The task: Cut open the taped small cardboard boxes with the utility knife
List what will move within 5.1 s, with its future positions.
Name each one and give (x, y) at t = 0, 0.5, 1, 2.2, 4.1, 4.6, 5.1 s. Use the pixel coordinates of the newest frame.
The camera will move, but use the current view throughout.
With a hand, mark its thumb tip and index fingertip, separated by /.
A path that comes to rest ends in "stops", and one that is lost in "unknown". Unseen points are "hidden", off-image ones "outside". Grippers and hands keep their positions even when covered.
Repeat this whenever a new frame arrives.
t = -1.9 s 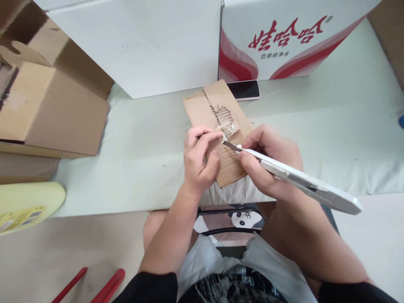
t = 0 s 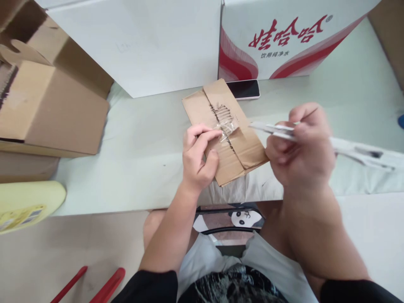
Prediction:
small brown cardboard box: (224, 132) (224, 134) (224, 132) (200, 131) (231, 163) (231, 144) (222, 125)
white utility knife: (325, 145) (265, 136) (258, 133) (258, 140) (303, 153) (301, 166) (279, 145)
left hand: (214, 149)/(221, 136) (211, 149)/(218, 136) (210, 148)/(217, 135) (163, 132)/(165, 142) unknown
right hand: (282, 122)/(291, 126) (263, 135)/(260, 122) (263, 137)/(252, 126) (241, 130)/(246, 137) (279, 129)/(284, 129) (288, 134)/(290, 141) (257, 129)/(255, 136)

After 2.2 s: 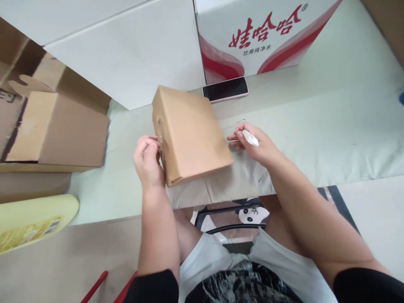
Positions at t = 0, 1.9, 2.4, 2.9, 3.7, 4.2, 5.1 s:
small brown cardboard box: (191, 135) (216, 164) (217, 145) (205, 128) (227, 122) (225, 121) (224, 119)
white utility knife: (249, 137) (284, 147) (285, 160) (266, 141) (329, 125) (293, 130) (288, 131)
right hand: (231, 129)/(237, 135) (256, 126)/(266, 125) (268, 130)/(274, 136) (242, 127)/(244, 133) (293, 107)/(299, 105) (268, 117)/(280, 110) (267, 118)/(279, 111)

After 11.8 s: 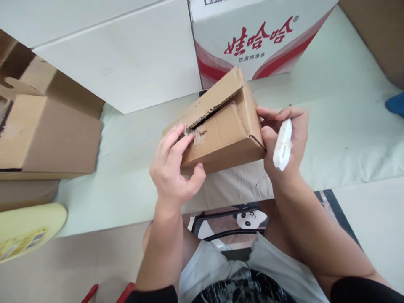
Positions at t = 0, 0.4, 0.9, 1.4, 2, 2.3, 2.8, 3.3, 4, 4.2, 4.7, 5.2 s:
small brown cardboard box: (219, 124) (219, 123) (219, 123) (219, 123) (219, 123) (219, 123) (219, 123) (219, 123) (220, 123) (220, 123) (216, 122) (205, 111)
white utility knife: (283, 142) (283, 142) (283, 142) (283, 142) (283, 143) (283, 142) (283, 143) (283, 143) (284, 144) (284, 143) (281, 143) (275, 143)
left hand: (198, 162)/(195, 135) (198, 162)/(196, 135) (198, 162)/(195, 135) (199, 161)/(196, 135) (198, 162)/(195, 135) (198, 162)/(196, 135) (198, 162)/(195, 135) (199, 162)/(196, 135) (201, 163)/(196, 135) (200, 163)/(196, 135) (195, 161)/(189, 135) (177, 159)/(164, 135)
right hand: (261, 131)/(274, 121) (261, 131)/(273, 121) (262, 130)/(274, 121) (261, 129)/(275, 122) (261, 130)/(274, 121) (261, 130)/(275, 122) (261, 129)/(275, 122) (261, 130)/(274, 121) (263, 129)/(273, 122) (264, 129)/(274, 122) (261, 130)/(274, 122) (254, 131)/(260, 125)

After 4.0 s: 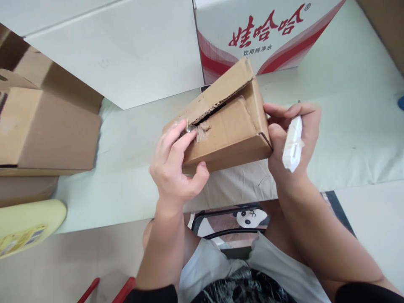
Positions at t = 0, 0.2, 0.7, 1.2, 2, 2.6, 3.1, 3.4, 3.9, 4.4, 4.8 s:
small brown cardboard box: (224, 120) (224, 119) (220, 118) (209, 107) (233, 132) (224, 126) (226, 136) (234, 139) (175, 115) (199, 121) (213, 129)
white utility knife: (293, 142) (293, 142) (289, 141) (282, 142) (296, 134) (306, 128) (310, 121) (321, 119) (333, 127) (315, 134) (281, 130)
left hand: (203, 162)/(199, 132) (202, 161)/(199, 132) (197, 159)/(191, 131) (178, 157)/(164, 131) (197, 180)/(202, 157) (174, 145)/(163, 129) (179, 160)/(179, 130) (193, 183)/(170, 130) (137, 138)/(156, 129) (150, 135)/(168, 127) (155, 134)/(172, 129)
right hand: (271, 127)/(281, 118) (272, 126)/(282, 119) (268, 128)/(282, 119) (260, 129)/(266, 122) unknown

